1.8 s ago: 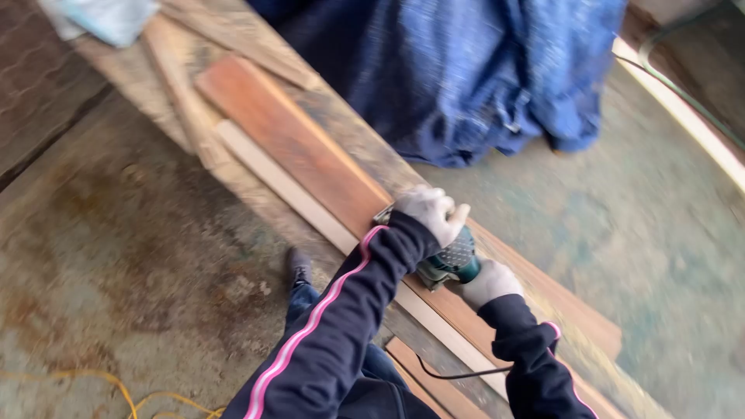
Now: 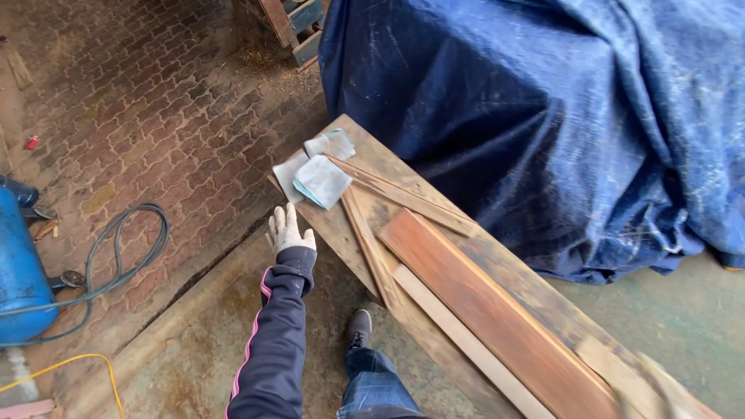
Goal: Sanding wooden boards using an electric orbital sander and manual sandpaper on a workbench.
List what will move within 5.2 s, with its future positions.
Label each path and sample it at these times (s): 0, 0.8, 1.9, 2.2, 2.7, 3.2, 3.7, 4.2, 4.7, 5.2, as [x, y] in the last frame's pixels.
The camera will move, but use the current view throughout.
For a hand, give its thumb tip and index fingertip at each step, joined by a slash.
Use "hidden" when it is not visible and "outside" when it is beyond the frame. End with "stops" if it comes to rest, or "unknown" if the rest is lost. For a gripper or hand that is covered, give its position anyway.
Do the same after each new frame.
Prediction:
folded blue-grey cloth pad: [322, 182] [408, 153] [443, 176] [443, 176] [436, 179] [439, 172] [480, 239] [563, 345] [603, 374] [578, 362]
folded brown sandpaper: hidden [344, 153] [445, 334] [601, 383] [544, 328] [565, 347] [591, 358] outside outside outside
left hand: [312, 232]/[289, 203] [340, 165]/[323, 140] [451, 321]/[469, 319] [471, 261]/[478, 209] [430, 215]/[434, 175] [432, 194]/[438, 181] [441, 269]/[475, 254] [505, 360]/[551, 360] [537, 389]/[583, 384] [520, 382]/[564, 374]
right hand: [583, 402]/[610, 375] [404, 173]/[409, 154] [432, 343]/[475, 296] [580, 393]/[611, 366] [534, 337]/[559, 312] [554, 348]/[581, 332] [578, 363]/[611, 345] outside outside outside

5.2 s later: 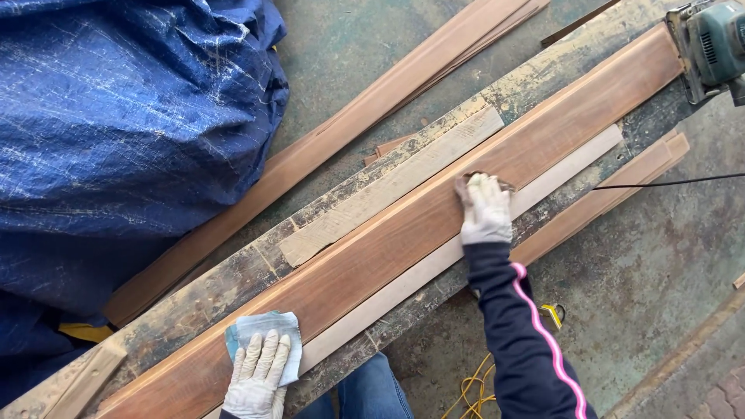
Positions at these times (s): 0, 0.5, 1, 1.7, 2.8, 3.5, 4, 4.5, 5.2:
folded blue-grey cloth pad: [263, 343] [265, 340] [264, 348] outside outside outside outside outside outside
folded brown sandpaper: [483, 190] [504, 183] [479, 193] [171, 411] outside outside outside outside [373, 314]
left hand: [288, 381]/[285, 342] [289, 376]/[285, 339] [290, 381]/[286, 343] outside outside outside outside outside [155, 413]/outside
right hand: [461, 198]/[465, 190] [474, 200]/[475, 181] [452, 203]/[454, 191] [210, 414]/[165, 415] outside outside outside outside [378, 326]/[358, 317]

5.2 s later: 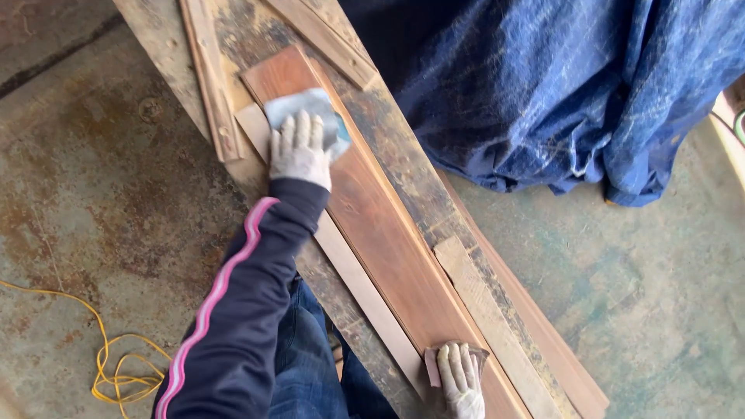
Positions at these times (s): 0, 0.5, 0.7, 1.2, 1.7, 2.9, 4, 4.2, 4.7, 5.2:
folded blue-grey cloth pad: [306, 122] [359, 179] [340, 139] [340, 141] [339, 140] [333, 162] [403, 273] [400, 275] [397, 272] [403, 264]
folded brown sandpaper: [454, 363] [481, 374] [424, 284] [426, 275] [434, 278] [469, 355] [445, 352] outside outside [488, 401]
left hand: [355, 161]/[328, 132] [360, 202]/[373, 176] [357, 177]/[356, 139] [359, 177]/[355, 140] [358, 176]/[353, 138] [355, 197]/[347, 159] [398, 311]/[418, 279] [393, 314]/[415, 282] [389, 311]/[410, 280] [395, 303]/[412, 272]
right hand: [437, 366]/[447, 347] [469, 382]/[472, 357] [417, 311]/[415, 276] [422, 301]/[419, 267] [425, 297]/[423, 267] [460, 367]/[462, 339] [434, 373]/[447, 341] outside/[497, 416] outside [471, 402]/[491, 386]

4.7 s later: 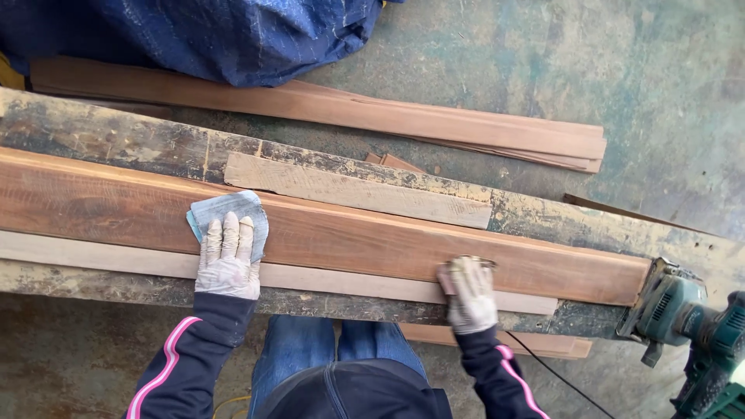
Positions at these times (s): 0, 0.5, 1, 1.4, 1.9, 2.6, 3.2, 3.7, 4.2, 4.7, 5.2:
folded blue-grey cloth pad: [229, 223] [224, 214] [277, 232] [424, 263] [240, 229] [240, 225] [287, 231] [459, 264] [109, 204] [98, 197] [99, 202]
folded brown sandpaper: [466, 276] [400, 262] [417, 267] [574, 300] [543, 287] [411, 272] [430, 267] [581, 289] [331, 250] [238, 214] [201, 207]
left hand: [260, 259]/[247, 221] [256, 249]/[239, 214] [299, 275]/[297, 230] [414, 284]/[425, 255] [271, 262]/[256, 228] [270, 255]/[257, 223] [310, 267]/[304, 234] [452, 291]/[468, 264] [156, 223]/[123, 199] [145, 211]/[110, 190] [149, 217]/[107, 192]
right hand: [453, 283]/[447, 264] [390, 273]/[390, 248] [403, 280]/[411, 253] [553, 295]/[566, 281] [520, 290]/[526, 273] [421, 284]/[430, 256] [423, 279]/[432, 254] [558, 287]/[574, 271] [335, 272]/[309, 243] [242, 238]/[213, 213] [214, 227]/[186, 207]

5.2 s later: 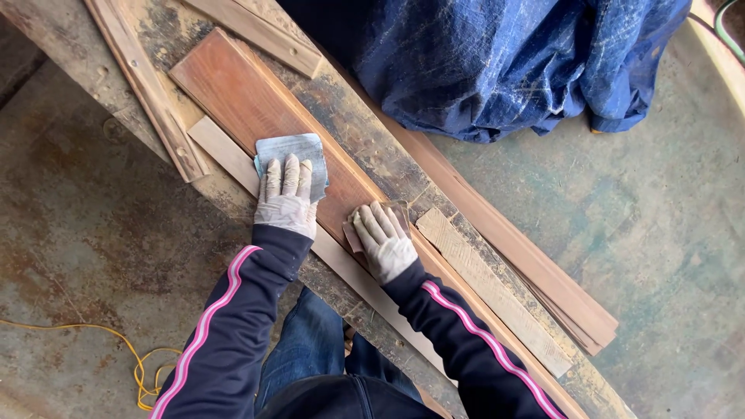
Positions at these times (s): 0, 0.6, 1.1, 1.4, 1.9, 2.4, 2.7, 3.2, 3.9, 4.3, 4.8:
folded blue-grey cloth pad: [291, 164] [217, 102] [224, 100] [222, 94] [226, 97] [216, 97] [219, 96] [218, 92] [220, 94] [225, 99] [307, 185]
folded brown sandpaper: [375, 227] [290, 173] [297, 198] [269, 172] [239, 143] [271, 139] [302, 153] [285, 134] [331, 189] [288, 127] [413, 298]
left hand: [317, 200]/[305, 162] [236, 129]/[225, 99] [237, 118]/[238, 106] [235, 106]/[237, 101] [234, 111]/[239, 104] [225, 119]/[230, 103] [225, 120]/[231, 104] [225, 117]/[232, 102] [228, 119]/[235, 102] [235, 123]/[239, 107] [318, 195]/[316, 197]
right hand: [373, 248]/[365, 220] [279, 192]/[267, 161] [297, 218]/[276, 186] [265, 193]/[246, 157] [234, 162]/[217, 130] [264, 155]/[256, 121] [303, 173]/[289, 136] [282, 152]/[271, 115] [333, 206]/[323, 172] [282, 148]/[273, 111] [400, 313]/[406, 284]

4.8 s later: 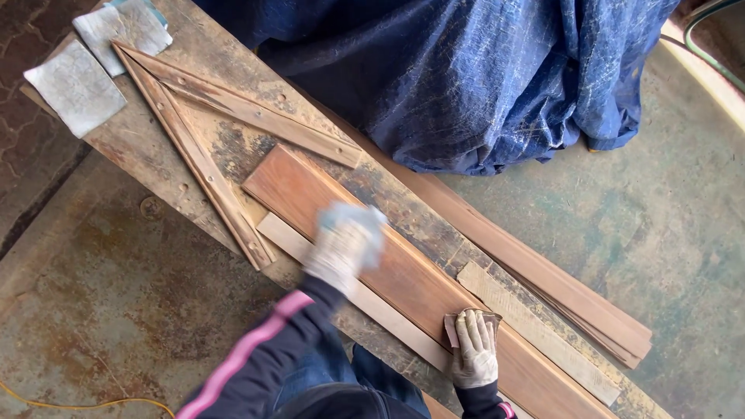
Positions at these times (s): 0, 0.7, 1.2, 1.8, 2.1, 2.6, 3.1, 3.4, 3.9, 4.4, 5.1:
folded blue-grey cloth pad: [352, 233] [292, 194] [305, 191] [306, 198] [310, 194] [365, 264] [371, 283] [371, 281] [370, 275] [377, 272] [368, 273]
folded brown sandpaper: [471, 328] [462, 326] [440, 320] [394, 293] [342, 235] [329, 207] [297, 209] [294, 212] [277, 191] stops
left hand: [365, 242]/[359, 242] [311, 220]/[304, 192] [324, 216]/[316, 192] [323, 222]/[316, 195] [323, 222]/[316, 196] [395, 290]/[396, 267] [376, 285]/[378, 270] [369, 275]/[374, 258] [365, 271]/[362, 264] [385, 283]/[385, 267] [373, 292]/[376, 268]
right hand: [460, 343]/[463, 316] [449, 332]/[449, 309] [430, 334]/[423, 309] [380, 304]/[377, 279] [333, 255]/[323, 226] [331, 228]/[308, 209] [285, 225]/[266, 202] [277, 227]/[267, 208] [279, 212]/[253, 188] stops

